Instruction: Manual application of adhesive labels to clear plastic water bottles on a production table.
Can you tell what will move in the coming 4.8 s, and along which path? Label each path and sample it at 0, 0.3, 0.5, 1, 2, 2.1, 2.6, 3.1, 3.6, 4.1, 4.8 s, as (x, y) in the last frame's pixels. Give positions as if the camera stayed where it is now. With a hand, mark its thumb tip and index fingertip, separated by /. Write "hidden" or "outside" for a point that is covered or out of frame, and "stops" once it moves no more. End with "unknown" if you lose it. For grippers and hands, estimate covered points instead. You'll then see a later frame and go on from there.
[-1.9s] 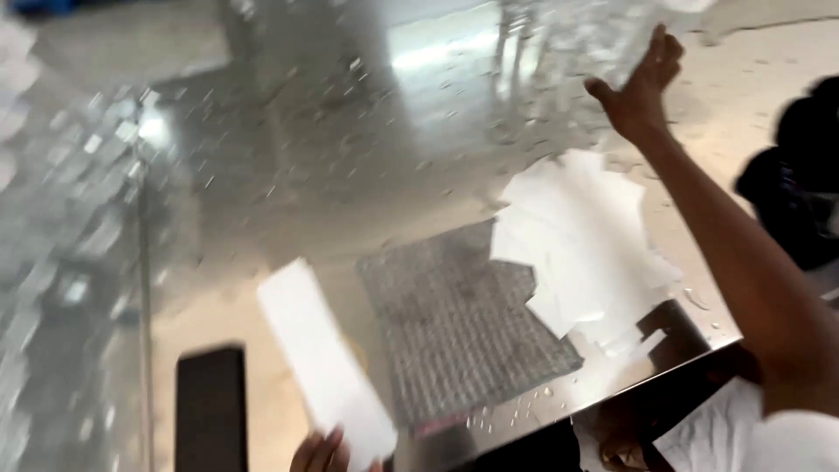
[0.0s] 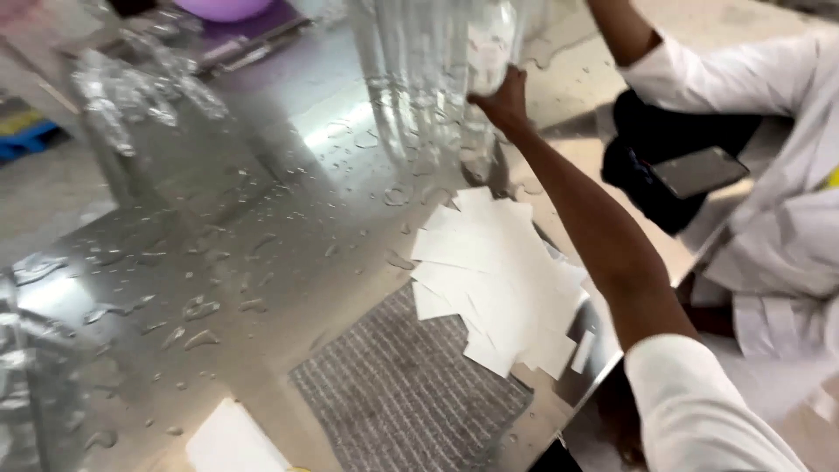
clear water bottle with printed label: (490, 55) (374, 122) (202, 252) outside outside stops
clear plastic water bottle: hidden hidden hidden hidden (440, 121) (440, 121) (386, 162) (401, 341) (413, 459) (461, 438) (446, 439)
right hand: (464, 96)/(509, 64) (370, 175)/(407, 169) (205, 331)/(203, 284) outside (423, 144)/(483, 88) (412, 138)/(467, 101) (364, 183)/(408, 145) (396, 352)/(397, 264) (370, 469)/(396, 375) (423, 451)/(431, 342) outside/(460, 459)

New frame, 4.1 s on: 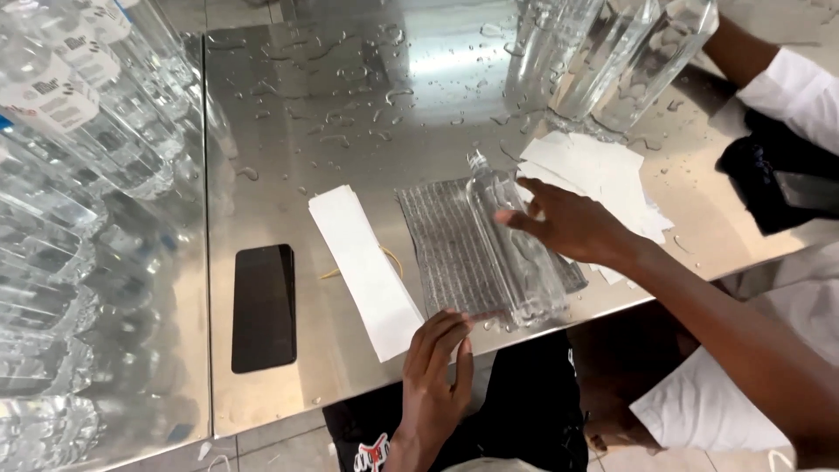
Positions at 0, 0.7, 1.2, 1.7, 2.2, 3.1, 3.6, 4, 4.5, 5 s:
white and blue adhesive label: hidden hidden (363, 268) (430, 316) (447, 345) (528, 362) (513, 413) (538, 417) (547, 449) (559, 420)
short white backing paper piece: hidden hidden hidden hidden hidden hidden (483, 378) (523, 368) (527, 370) (561, 373)
left hand: (468, 343)/(471, 325) (441, 349)/(445, 319) (415, 349)/(396, 313) (449, 411)/(453, 389) (484, 378)/(465, 334) (522, 403)/(532, 375) (457, 362)/(468, 365) (508, 392)/(529, 386) (499, 367)/(529, 386) (525, 392)/(545, 377)
right hand: (501, 215)/(518, 178) (524, 271)/(517, 241) (507, 339)/(510, 331) (488, 329)/(439, 314) (478, 378)/(466, 363) (519, 412)/(513, 410) (540, 431)/(503, 400) (556, 433)/(542, 431) (569, 461)/(530, 418) (562, 450)/(538, 402)

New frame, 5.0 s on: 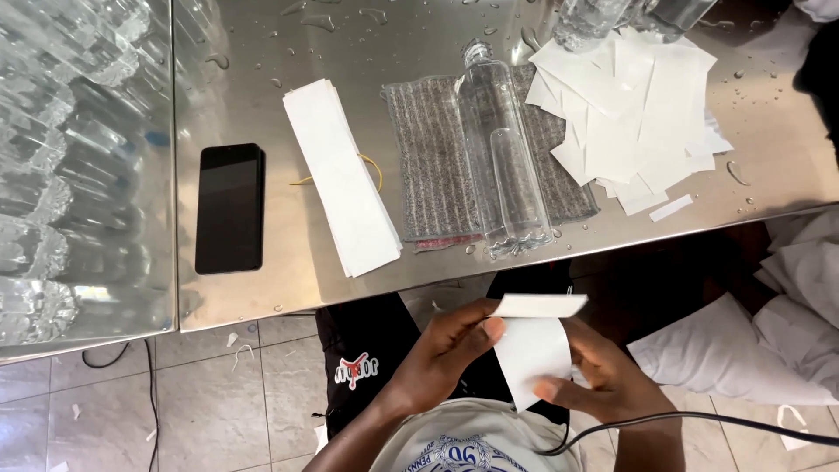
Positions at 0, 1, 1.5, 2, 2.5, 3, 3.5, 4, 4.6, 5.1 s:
white and blue adhesive label: (534, 357) (542, 376) (688, 323) (594, 287) (539, 249) (523, 265) (509, 268) (524, 263) (481, 248) (459, 278)
short white backing paper piece: (539, 307) (541, 287) (634, 63) stops
long white backing paper strip: hidden hidden hidden hidden hidden (573, 287) (579, 261) (581, 283) (601, 249) (687, 99)
left hand: (499, 323)/(529, 310) (503, 294)/(496, 328) (608, 100)/(578, 63) (595, 266)/(597, 265) (551, 269)/(557, 231) (548, 297)/(552, 274) (434, 273)/(487, 229) (536, 308)/(554, 282) (437, 243)/(444, 209) (462, 316)/(436, 260)
right hand: (537, 385)/(521, 334) (556, 396)/(519, 353) (681, 329)/(705, 278) (585, 305)/(631, 199) (542, 341)/(591, 273) (618, 296)/(600, 330) (637, 260)/(621, 276) (664, 304)/(646, 288) (684, 225)/(677, 221) (664, 136)/(688, 93)

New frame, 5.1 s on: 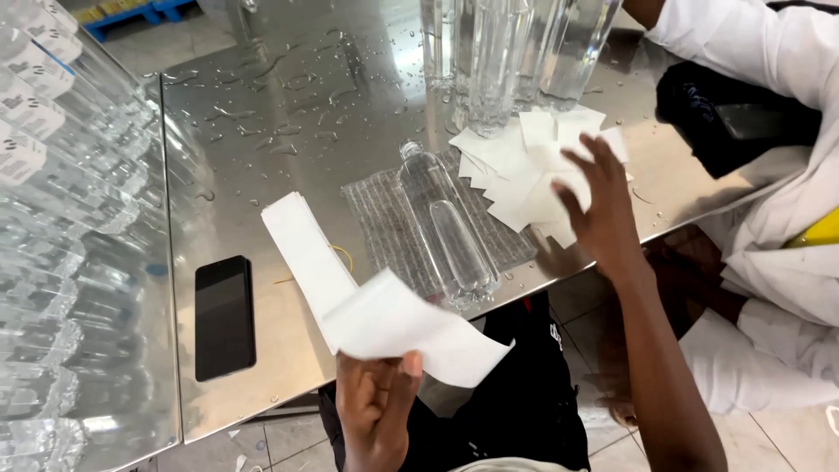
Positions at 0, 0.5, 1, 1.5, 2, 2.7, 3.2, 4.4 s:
white and blue adhesive label: (409, 334) (474, 391) (475, 333) (458, 247) (439, 171) (436, 171) (431, 176) (446, 209)
left hand: (415, 366)/(387, 324) (462, 448)/(470, 440) (387, 378)/(411, 330) (400, 272)/(389, 262) (396, 181)/(389, 187) (394, 181)/(383, 185) (404, 184)/(398, 186) (402, 205)/(394, 203)
right hand: (557, 186)/(561, 153) (539, 361)/(485, 338) (537, 306)/(529, 337) (510, 236)/(533, 286) (464, 156)/(472, 148) (468, 157)/(467, 159) (451, 176)/(461, 171) (477, 189)/(487, 160)

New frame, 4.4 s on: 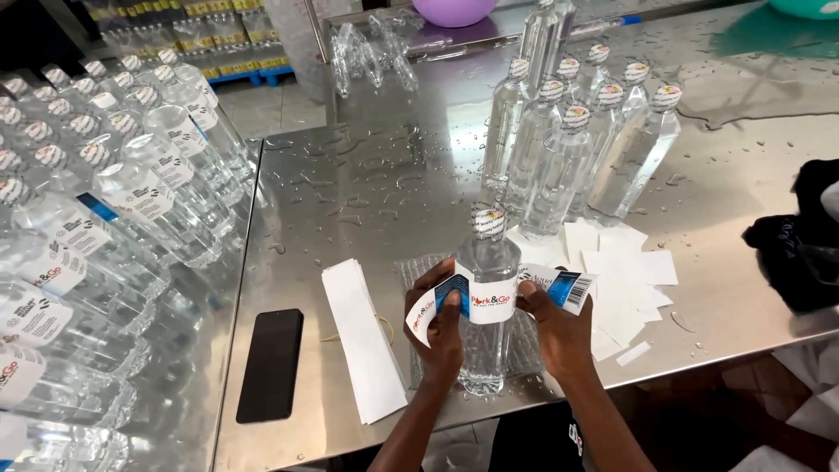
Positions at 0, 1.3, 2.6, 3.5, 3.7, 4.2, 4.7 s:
clear plastic water bottle: (486, 302) (487, 340) (486, 343) (494, 341) (490, 336) stops
white and blue adhesive label: (492, 299) (495, 360) (495, 373) (503, 363) (501, 359) (498, 362) (494, 368)
left hand: (456, 291)/(448, 288) (455, 353)/(444, 348) (459, 363)/(442, 364) (477, 371)/(455, 347) (496, 384)/(429, 341) (504, 380)/(423, 319) (502, 389)/(423, 322)
right hand: (521, 285)/(534, 261) (532, 317)/(529, 309) (536, 327)/(531, 318) (536, 323)/(550, 287) (537, 384)/(584, 359) (479, 374)/(538, 296) (498, 384)/(496, 290)

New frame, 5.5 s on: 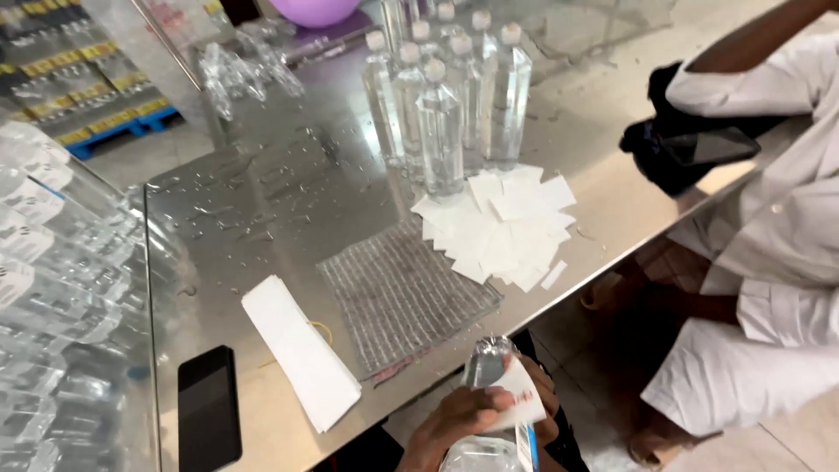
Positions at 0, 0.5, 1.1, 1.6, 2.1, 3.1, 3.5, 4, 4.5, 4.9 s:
clear plastic water bottle: (488, 413) (492, 423) (559, 376) (514, 368) (351, 432) outside outside stops
white and blue adhesive label: (516, 400) (523, 434) (523, 358) (473, 383) (396, 423) outside outside stops
left hand: outside/(491, 412) outside/(527, 467) (524, 409)/(519, 313) (535, 403)/(481, 317) (400, 383)/(365, 446) (48, 344)/outside (61, 366)/outside outside outside (277, 413)/(257, 375)
right hand: (492, 390)/(524, 398) (522, 421)/(522, 393) (513, 399)/(560, 373) (495, 369)/(511, 324) (394, 440)/(396, 376) (477, 398)/(469, 333) (474, 387)/(473, 336) (478, 393)/(478, 349) (469, 227)/(485, 181) (423, 153)/(464, 116)

